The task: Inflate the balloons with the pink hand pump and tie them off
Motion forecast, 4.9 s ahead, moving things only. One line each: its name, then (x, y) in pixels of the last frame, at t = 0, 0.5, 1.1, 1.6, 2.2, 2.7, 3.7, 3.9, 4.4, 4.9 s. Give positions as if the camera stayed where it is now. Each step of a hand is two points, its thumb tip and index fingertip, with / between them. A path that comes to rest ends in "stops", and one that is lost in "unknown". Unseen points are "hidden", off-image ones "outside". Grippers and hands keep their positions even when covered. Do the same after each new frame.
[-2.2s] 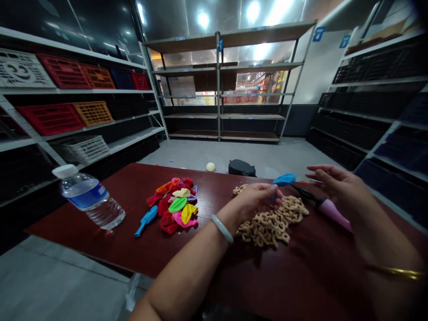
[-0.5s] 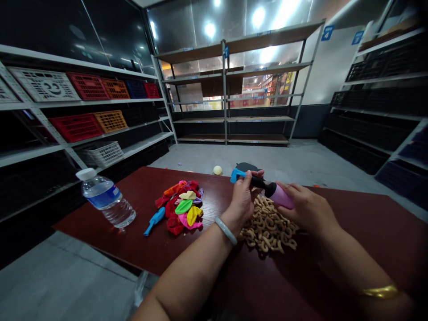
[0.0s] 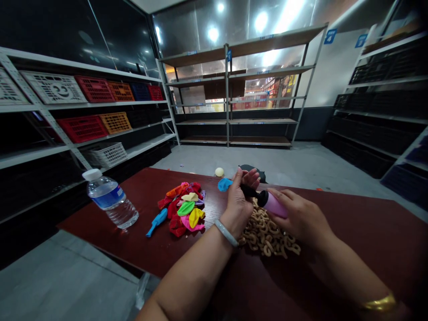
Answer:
blue balloon: (225, 185) (205, 170) (214, 176) (209, 171) (219, 176) (194, 168) (200, 167) (190, 167) (220, 174) (187, 168)
pink hand pump: (277, 207) (277, 209) (287, 211) (285, 213) (292, 218) (297, 215) (296, 217) (305, 215) (290, 220) (303, 216)
left hand: (240, 169)/(246, 175) (225, 163)/(229, 180) (235, 168)/(241, 187) (229, 164)/(236, 184) (244, 171)/(249, 192) (222, 162)/(225, 180) (230, 164)/(232, 182) (218, 161)/(220, 178) (250, 174)/(255, 196) (217, 162)/(220, 179)
right hand: (273, 210)/(268, 189) (268, 213)/(264, 187) (272, 210)/(270, 190) (268, 211)/(266, 195) (268, 213)/(275, 207) (272, 212)/(275, 202) (272, 212)/(274, 203) (280, 209)/(282, 200) (267, 214)/(272, 208) (278, 212)/(280, 203)

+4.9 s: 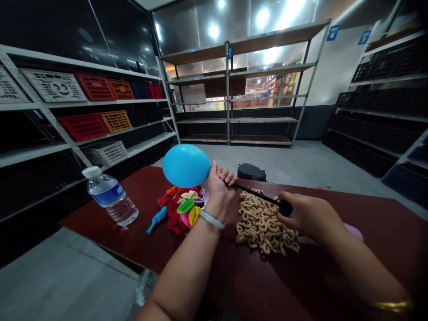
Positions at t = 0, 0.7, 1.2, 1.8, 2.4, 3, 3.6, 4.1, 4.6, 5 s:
blue balloon: (187, 166) (218, 171) (188, 166) (215, 173) (186, 165) (214, 172) (184, 166) (215, 172) (179, 166) (198, 169)
pink hand pump: (302, 214) (290, 220) (305, 217) (292, 219) (303, 213) (292, 219) (304, 212) (293, 217) (302, 211) (296, 216)
left hand: (217, 160)/(220, 177) (250, 174)/(254, 195) (220, 162)/(221, 178) (249, 174)/(256, 196) (222, 163)/(225, 179) (249, 173)/(256, 196) (222, 162)/(226, 179) (250, 175)/(257, 196) (216, 159)/(221, 178) (236, 170)/(240, 187)
right hand: (278, 211)/(280, 201) (267, 214)/(270, 207) (281, 212)/(284, 206) (270, 215)/(271, 207) (280, 210)/(282, 202) (268, 213)/(270, 206) (281, 208)/(285, 200) (270, 214)/(273, 206) (278, 208)/(281, 199) (273, 210)/(278, 204)

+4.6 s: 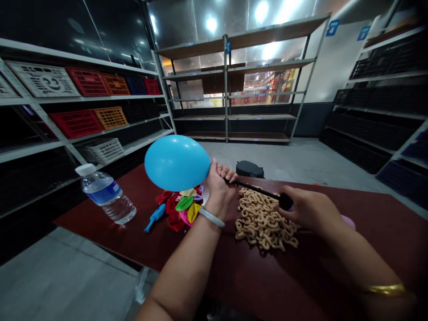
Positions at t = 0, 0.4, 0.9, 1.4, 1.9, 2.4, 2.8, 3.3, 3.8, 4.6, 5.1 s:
blue balloon: (177, 163) (196, 166) (209, 162) (179, 164) (210, 170) (187, 160) (190, 170) (208, 170) (179, 160) (208, 169) (188, 161)
pink hand pump: (301, 207) (295, 212) (286, 214) (304, 209) (290, 215) (298, 211) (309, 214) (291, 217) (302, 210) (292, 215) (303, 214)
left hand: (215, 155)/(220, 174) (235, 166)/(239, 183) (245, 167)/(249, 186) (219, 161)/(223, 176) (245, 173)/(253, 193) (224, 159)/(227, 175) (229, 165)/(232, 180) (247, 173)/(255, 194) (221, 160)/(223, 175) (250, 175)/(256, 194) (227, 164)/(228, 177)
right hand: (277, 204)/(280, 195) (272, 206)/(277, 200) (265, 209)/(268, 200) (280, 204)/(284, 197) (270, 209)/(272, 201) (274, 207)/(276, 198) (282, 206)/(287, 201) (270, 212)/(273, 205) (279, 207)/(281, 198) (269, 211)/(272, 204) (278, 214)/(279, 203)

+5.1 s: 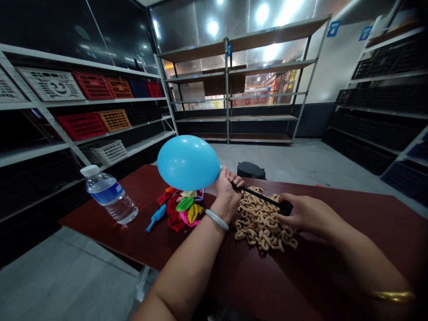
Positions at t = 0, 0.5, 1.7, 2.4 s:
blue balloon: (189, 162) (200, 169) hidden (208, 155)
pink hand pump: (302, 215) (299, 216) (306, 220) (357, 210)
left hand: (227, 165)/(228, 178) (243, 171)/(249, 190) unknown
right hand: (278, 215)/(279, 205) (274, 211)/(277, 203) (273, 209)/(266, 203) (322, 191)/(325, 193)

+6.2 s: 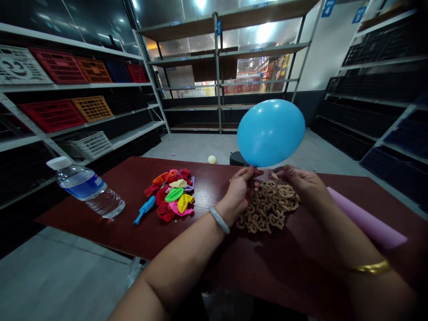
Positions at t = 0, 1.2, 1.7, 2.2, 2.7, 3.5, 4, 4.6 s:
blue balloon: (271, 133) (229, 145) (264, 131) (309, 109) (257, 129) (261, 141) (262, 125) (265, 124)
tan tie string: (267, 169) (230, 156) (251, 168) (261, 174) (251, 169) (261, 174) (268, 174) (265, 174)
left hand: (255, 166)/(255, 171) (248, 166)/(247, 171) (263, 173)/(261, 174) (262, 175)/(257, 173) (255, 163)/(258, 172) (261, 171)/(267, 178) (268, 172)/(273, 178) (264, 173)/(269, 179)

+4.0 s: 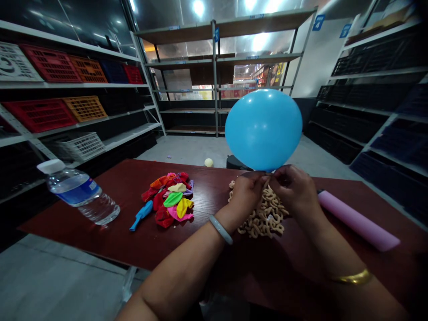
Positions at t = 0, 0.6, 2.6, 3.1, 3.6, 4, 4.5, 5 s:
blue balloon: (263, 130) (266, 130) (235, 145) (203, 164) stops
tan tie string: (268, 178) (266, 178) (246, 169) hidden hidden hidden hidden hidden
lavender balloon: (191, 185) (191, 185) (191, 185) (191, 185) (191, 185) (193, 190) (211, 181) (234, 169)
left hand: (268, 176)/(274, 183) (264, 177)/(270, 183) (246, 171)/(243, 168) (234, 167)/(231, 161) (231, 163)/(232, 153) (230, 163)/(231, 154) (235, 165)/(238, 157) (243, 164)/(254, 183)
right hand: (270, 177)/(275, 179) (268, 176)/(270, 178) (247, 161)/(251, 168) (233, 151)/(232, 153) (194, 183)/(194, 178) (198, 186)/(196, 186) unknown

